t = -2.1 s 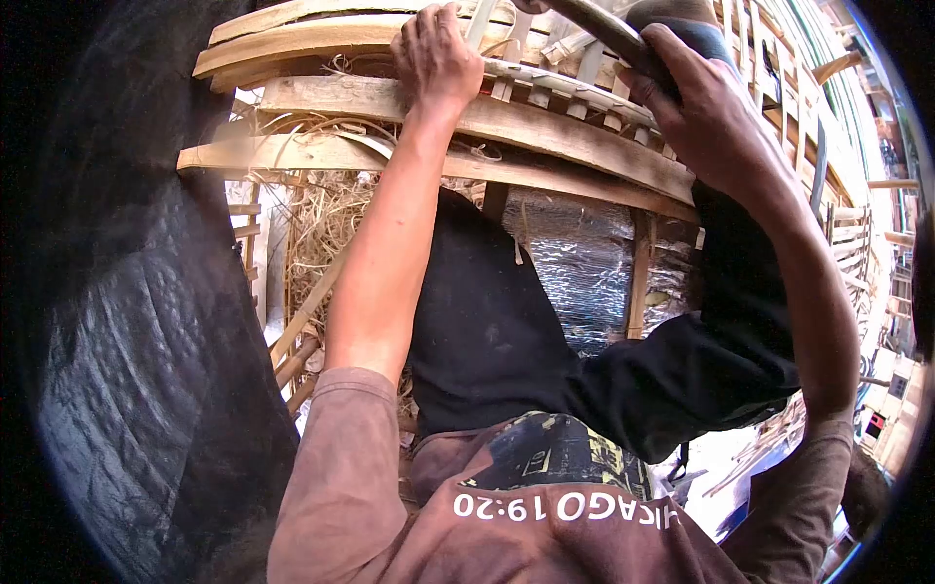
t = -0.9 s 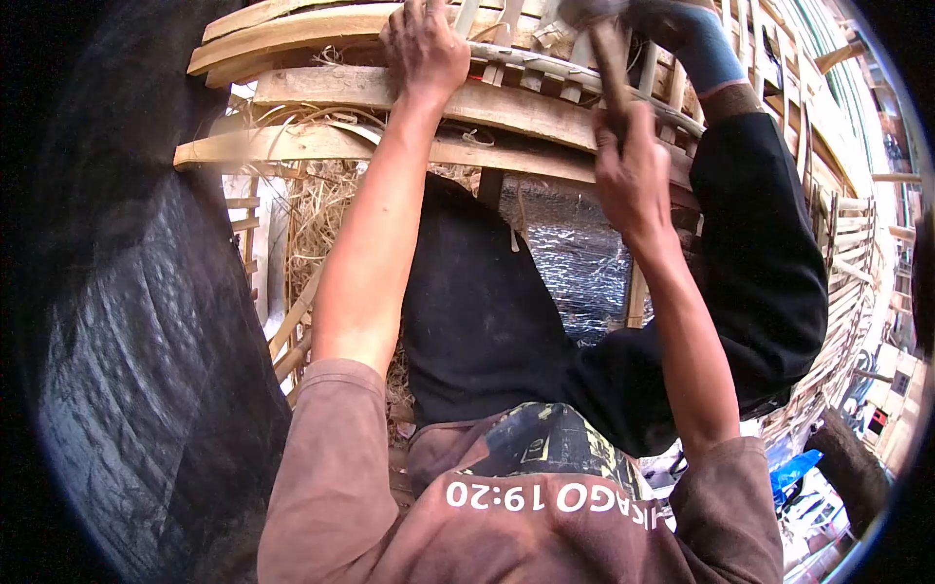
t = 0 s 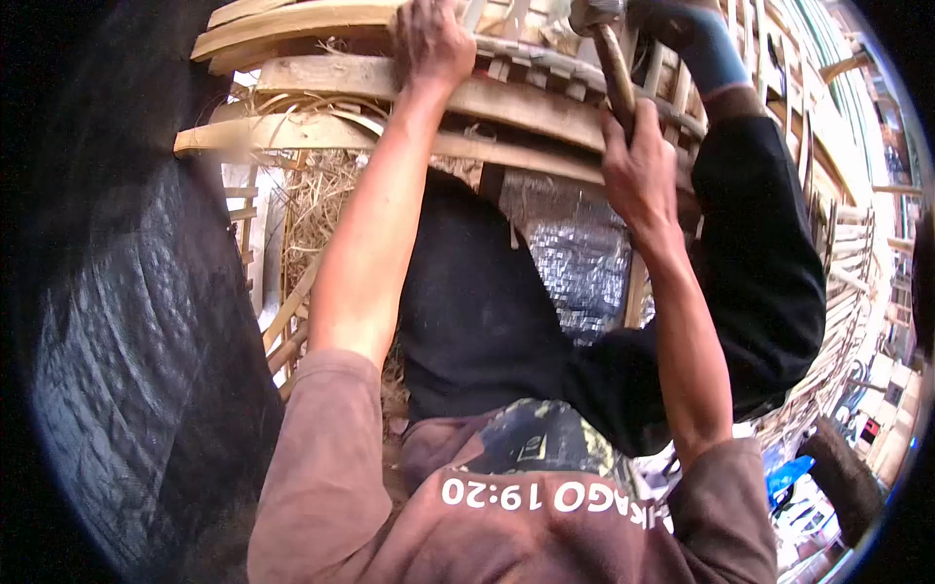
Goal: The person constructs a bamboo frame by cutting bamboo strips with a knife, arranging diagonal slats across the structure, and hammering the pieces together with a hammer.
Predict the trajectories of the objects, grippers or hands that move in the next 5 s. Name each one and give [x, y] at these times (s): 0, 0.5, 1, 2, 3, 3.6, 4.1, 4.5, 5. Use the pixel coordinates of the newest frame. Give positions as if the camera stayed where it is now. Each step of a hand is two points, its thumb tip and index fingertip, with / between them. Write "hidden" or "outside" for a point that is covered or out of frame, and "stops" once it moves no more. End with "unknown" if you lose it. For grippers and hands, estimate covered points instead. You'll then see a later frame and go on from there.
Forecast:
hammer with wooden handle: [617, 76] [643, 72] [684, 61] [601, 73] [628, 393] [654, 325] [670, 319] [668, 315] [677, 317]
slatted bamboo frame with diagonal brace: [529, 23] [545, 31] [551, 34] outside [683, 14] stops
left hand: [452, 16]/outside [447, 14]/outside [448, 15]/outside [448, 16]/outside [582, 55]/[571, 10] [631, 22]/outside [638, 20]/[633, 3] [633, 13]/outside [633, 13]/[627, 1]
right hand: [611, 119]/[627, 121] [622, 97]/[638, 106] [644, 79]/[664, 89] [601, 115]/[620, 117] [596, 457]/[606, 424] [631, 383]/[631, 368] [648, 363]/[646, 363] [644, 357]/[650, 352] [658, 356]/[654, 352]

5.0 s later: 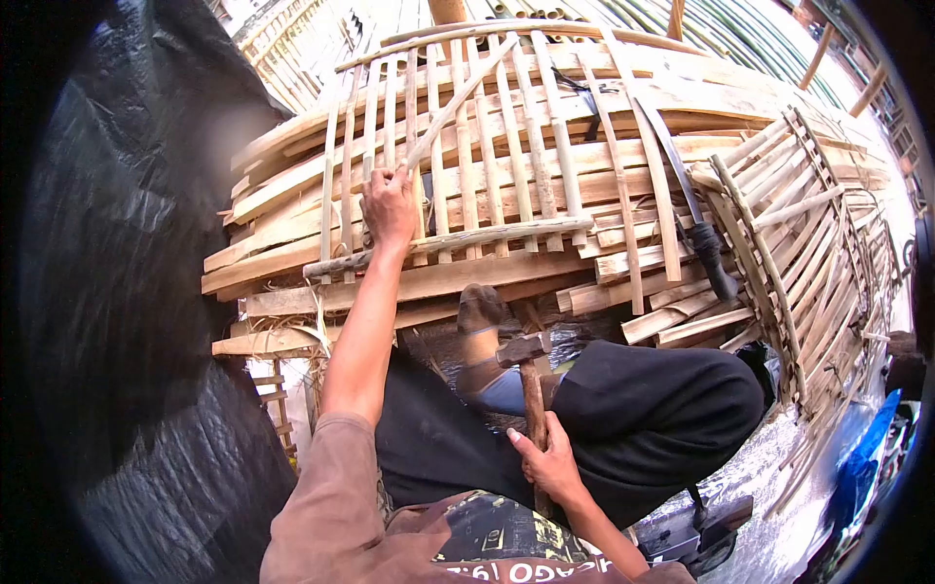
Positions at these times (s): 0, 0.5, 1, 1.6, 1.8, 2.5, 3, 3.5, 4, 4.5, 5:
slatted bamboo frame with diagonal brace: [450, 142] [446, 142] [438, 145] [399, 155] [397, 150] [391, 143] [389, 160] [381, 164] [390, 160] [382, 159] [342, 141]
left hand: [410, 178]/[405, 169] [430, 177]/[412, 159] [521, 255]/[506, 219] [391, 279]/[394, 241] [388, 269]/[402, 227] [381, 248]/[390, 224] [333, 263]/[346, 249] [328, 275]/[345, 260] [347, 256]/[356, 243] [311, 258]/[324, 242] [238, 269]/[253, 259]

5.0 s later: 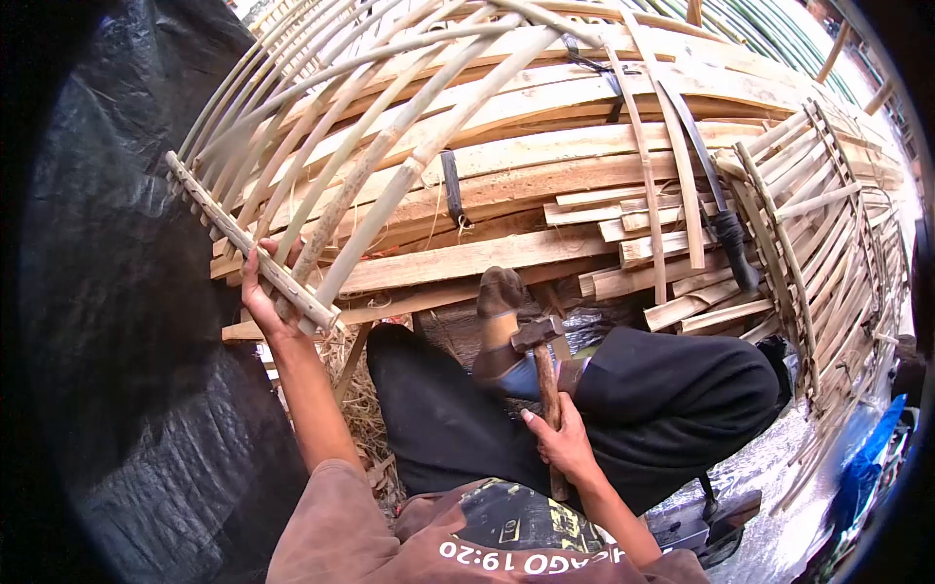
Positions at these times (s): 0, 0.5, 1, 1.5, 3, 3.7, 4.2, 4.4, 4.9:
hammer with wooden handle: [546, 380] [546, 380] [546, 379] [545, 376] [545, 382] [522, 405] [504, 409] [509, 412] [550, 441]
slatted bamboo frame with diagonal brace: [358, 117] [432, 131] [436, 126] [440, 124] [394, 155] [385, 163] stops
left hand: [247, 252]/[264, 242] [299, 197]/[311, 193] [292, 180]/[305, 171] [332, 172]/[320, 160] [480, 201]/[452, 188] [469, 196]/[463, 187] [469, 208]/[459, 180] stops
right hand: [525, 414]/[542, 410] [523, 416]/[542, 412] [525, 414]/[543, 408] [522, 412]/[542, 412] [522, 415]/[542, 412] [504, 448]/[522, 442] [494, 452]/[510, 435] [498, 459]/[513, 443] [522, 485]/[536, 464]

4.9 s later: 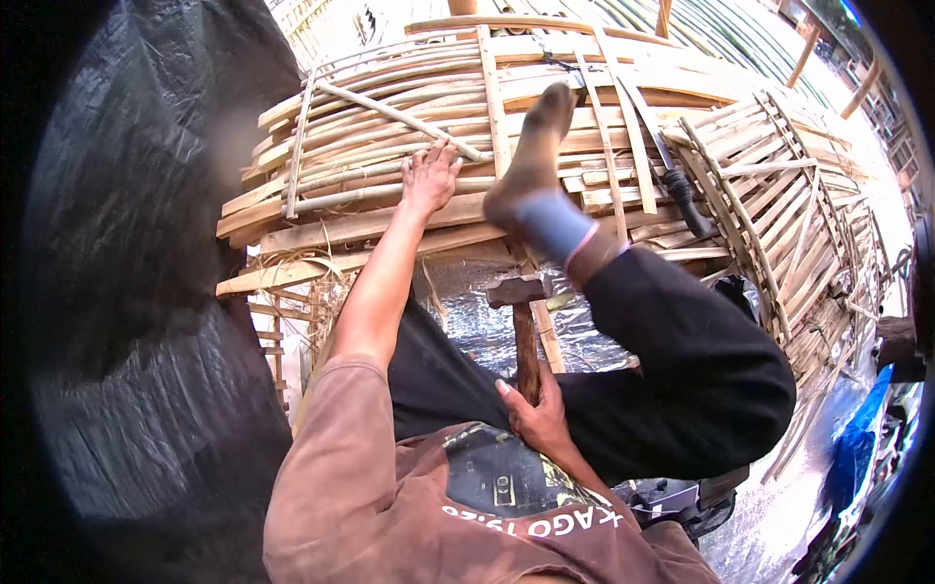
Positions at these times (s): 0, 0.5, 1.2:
hammer with wooden handle: [524, 343] [503, 327] [506, 297]
slatted bamboo frame with diagonal brace: [394, 126] [394, 123] [411, 115]
right hand: [500, 385]/[513, 373] [487, 368]/[500, 355] [485, 325]/[497, 320]

